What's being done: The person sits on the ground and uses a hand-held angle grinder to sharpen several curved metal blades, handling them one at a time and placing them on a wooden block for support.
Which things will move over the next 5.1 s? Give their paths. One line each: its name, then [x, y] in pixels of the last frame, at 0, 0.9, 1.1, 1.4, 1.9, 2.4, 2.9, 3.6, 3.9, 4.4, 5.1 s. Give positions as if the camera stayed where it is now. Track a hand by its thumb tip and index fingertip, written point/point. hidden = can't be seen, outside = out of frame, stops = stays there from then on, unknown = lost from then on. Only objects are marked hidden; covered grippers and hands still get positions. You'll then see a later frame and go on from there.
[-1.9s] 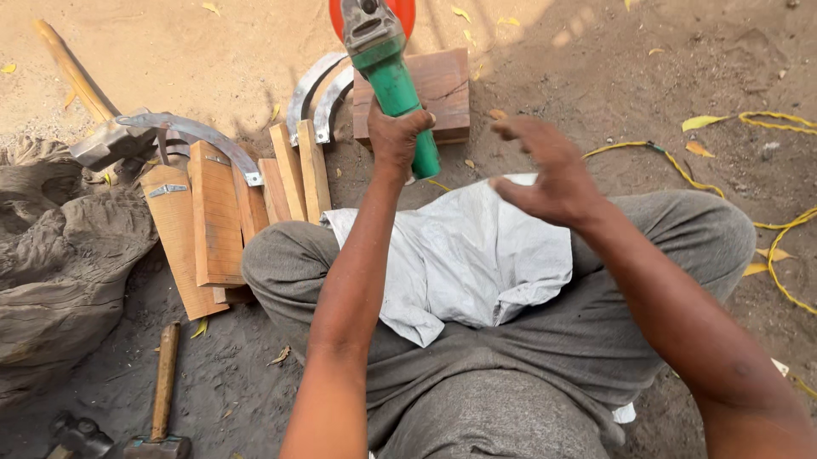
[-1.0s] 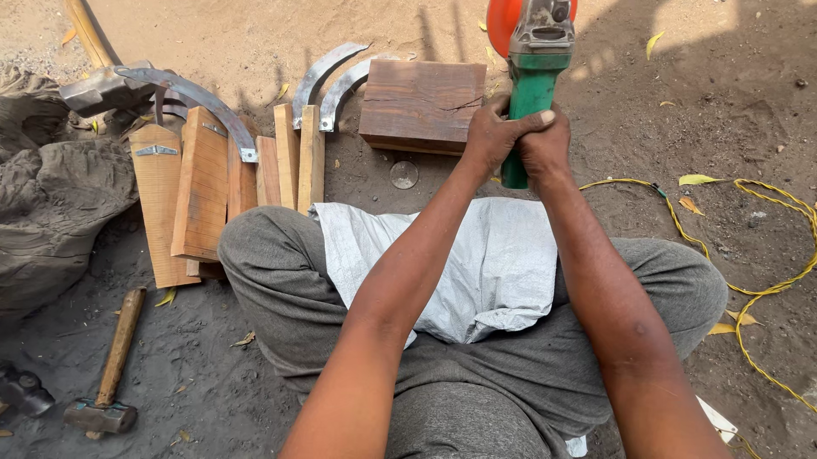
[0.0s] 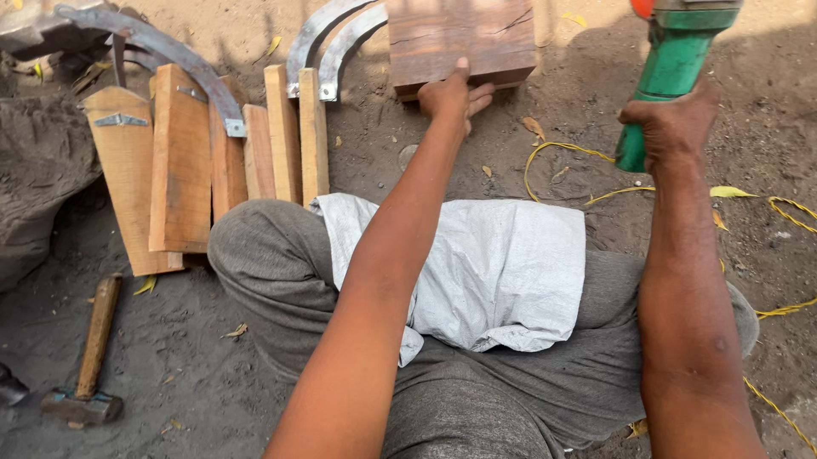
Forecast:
green angle grinder with orange disc: [673, 57] [723, 40] [716, 42] [713, 53] [712, 52] [667, 52] [591, 45] [626, 53] [665, 98] [560, 53] [552, 79]
curved blade on pale wooden base: [280, 87] [297, 72] [284, 82] [236, 124] [424, 24] [454, 46] [443, 32] [457, 43] [467, 42] [459, 37] [442, 45]
left hand: [467, 59]/[463, 77] [354, 64]/[324, 33] [310, 29]/[280, 16] outside outside outside/[334, 31] outside/[376, 25] outside/[365, 28] outside/[360, 27] outside/[369, 29] [360, 2]/[372, 34]
right hand: [631, 111]/[665, 74] [652, 104]/[688, 80] [652, 103]/[687, 78] [644, 119]/[675, 99] [642, 121]/[666, 99] [627, 114]/[649, 85] [565, 107]/[587, 81] [595, 99]/[625, 73] [642, 88]/[663, 79] [539, 96]/[564, 72] [541, 142]/[559, 116]

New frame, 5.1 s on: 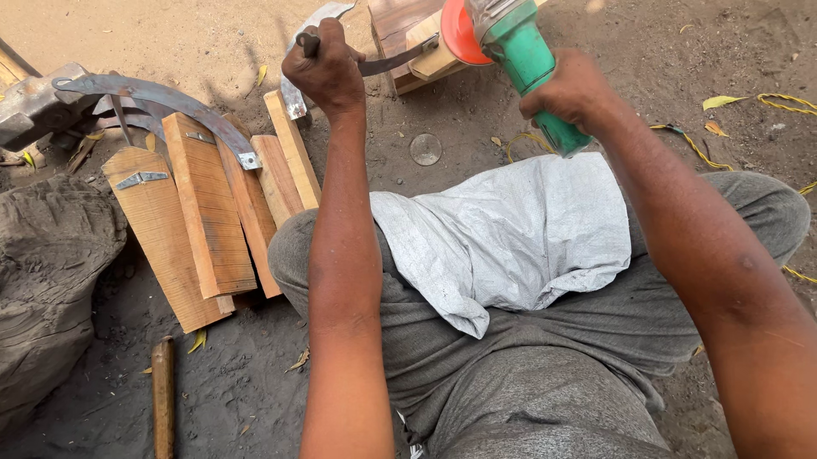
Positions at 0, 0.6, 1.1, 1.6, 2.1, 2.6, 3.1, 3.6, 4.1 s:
green angle grinder with orange disc: [521, 54] [569, 40] [628, 14] [509, 22] outside [583, 14] [563, 27] [631, 6] outside
curved blade on pale wooden base: [430, 45] [439, 46] [440, 49] [440, 45] [443, 42] [441, 43] [439, 44] [447, 36] [449, 44]
right hand: [528, 113]/[535, 86] [566, 103]/[582, 78] [603, 57]/[629, 33] [513, 82]/[528, 63] [562, 50]/[589, 14] [571, 61]/[594, 33] [558, 87]/[581, 56] [611, 35]/[623, 17] [616, 53]/[626, 35]

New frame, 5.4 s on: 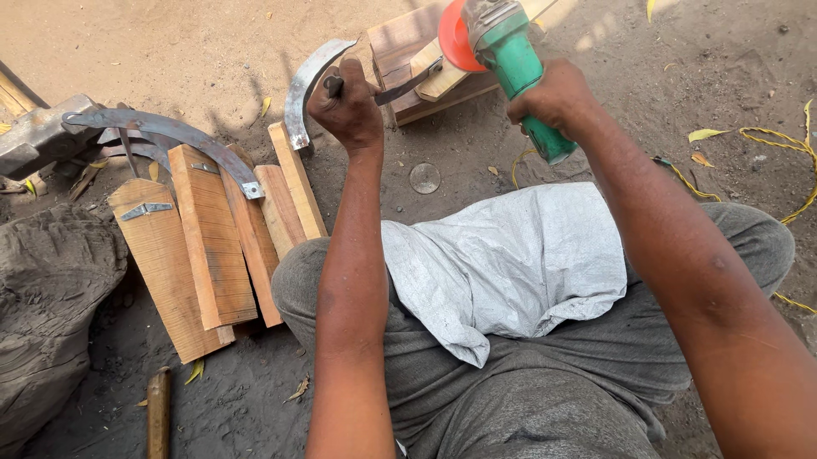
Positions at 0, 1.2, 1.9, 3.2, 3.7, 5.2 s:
green angle grinder with orange disc: [513, 61] [512, 51] [614, 10] [612, 50] [554, 37] [621, 44]
curved blade on pale wooden base: [434, 69] [439, 81] [447, 78] [447, 70] [444, 72] [449, 77]
left hand: [346, 58]/[366, 90] [342, 72]/[358, 100] [344, 72]/[360, 99] [341, 69]/[354, 96] [342, 72]/[354, 94] [345, 77]/[360, 104]
right hand: [515, 117]/[522, 96] [517, 109]/[530, 87] [589, 53]/[606, 41] [593, 66]/[607, 54] [553, 94]/[570, 79] [615, 92]/[619, 80]

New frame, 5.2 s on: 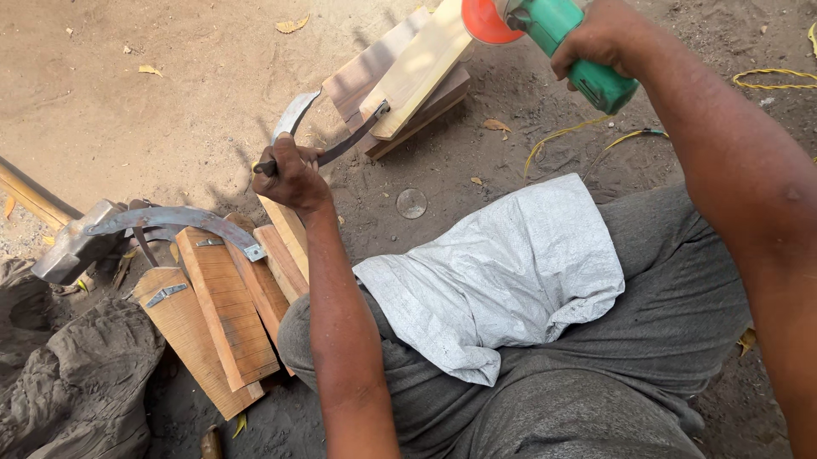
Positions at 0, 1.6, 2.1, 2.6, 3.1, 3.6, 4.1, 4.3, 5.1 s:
green angle grinder with orange disc: [557, 26] hidden outside [499, 41] [419, 100] [458, 49] [530, 20] [564, 30] [480, 64]
curved blade on pale wooden base: [383, 108] hidden [315, 103] [354, 115] [355, 123] [357, 116] [357, 119] [359, 116] [345, 109]
left hand: [283, 137]/[304, 156] [553, 93]/[562, 107] [390, 74]/[406, 79] [222, 133]/[248, 128] [230, 135]/[258, 130] [231, 137]/[259, 132] [229, 138]/[256, 136] [226, 131]/[251, 130] [198, 117]/[235, 116]

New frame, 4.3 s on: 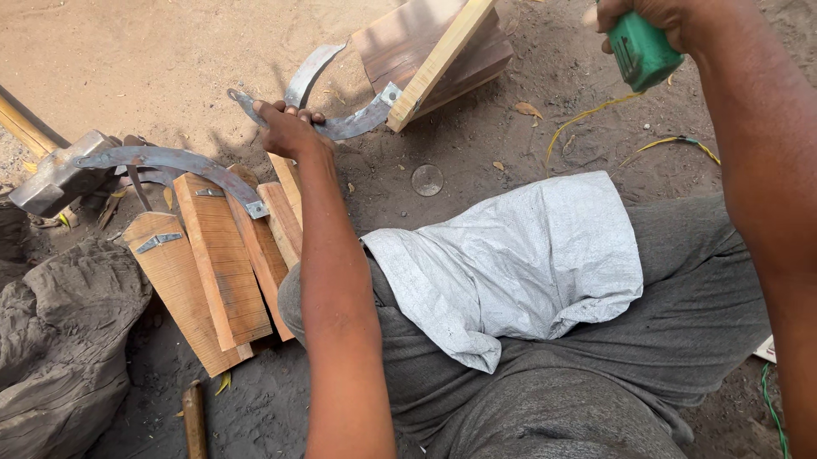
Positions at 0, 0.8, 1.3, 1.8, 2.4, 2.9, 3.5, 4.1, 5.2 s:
green angle grinder with orange disc: [634, 38] [541, 63] outside [602, 66] [561, 17] [561, 22] [598, 61] [618, 23] [549, 29]
curved blade on pale wooden base: [396, 101] [386, 93] [388, 92] [367, 90] [357, 80] [355, 81] [350, 84] [411, 99] [418, 92]
left hand: [254, 100]/[280, 102] [230, 83]/[268, 86] [225, 83]/[263, 90] [214, 76]/[244, 96] [240, 79]/[248, 109] [230, 86]/[250, 113] [203, 142]/[258, 119] [402, 154]/[401, 162] [412, 146]/[409, 158]
right hand: [598, 30]/[604, 15] [566, 128]/[573, 97] [617, 60]/[627, 41] [592, 112]/[590, 94] [561, 74]/[562, 62] [563, 80]/[563, 68] [585, 120]/[588, 102] [605, 87]/[611, 62] [549, 88]/[560, 51]

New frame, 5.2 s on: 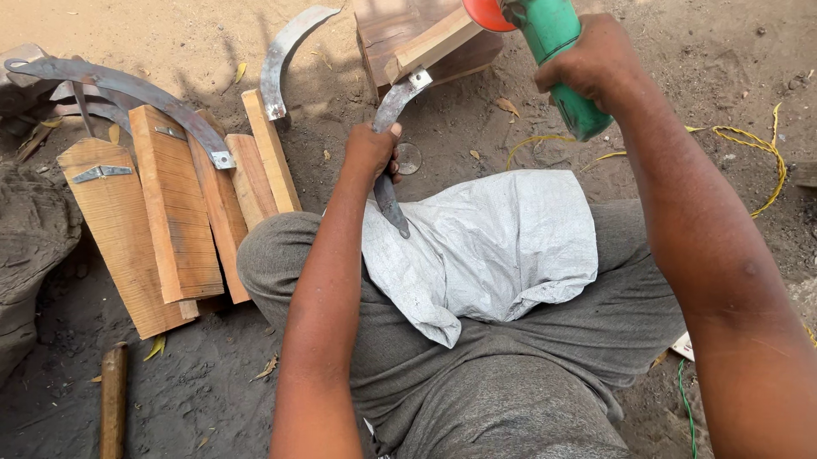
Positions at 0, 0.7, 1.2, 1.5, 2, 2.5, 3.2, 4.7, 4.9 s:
green angle grinder with orange disc: [551, 33] [623, 62] [489, 72] [556, 39] [630, 62] [619, 49] [475, 82] [619, 76] [625, 82]
curved blade on pale wooden base: [414, 73] [412, 74] [416, 86] [417, 83] [417, 81] [416, 84] [427, 89] [400, 53] [384, 60]
left hand: [399, 126]/[393, 138] [400, 129]/[393, 139] [401, 134]/[392, 149] [399, 136]/[390, 151] [399, 136]/[388, 151] [393, 135]/[384, 149] [405, 127]/[400, 142] [364, 106]/[355, 124] [346, 102]/[327, 103]
right hand: [543, 90]/[556, 58] [588, 49]/[596, 39] [499, 132]/[514, 101] [551, 104]/[574, 74] [609, 82]/[627, 64] [605, 92]/[598, 80] [495, 144]/[501, 107] [603, 92]/[609, 73] [606, 103]/[610, 85]

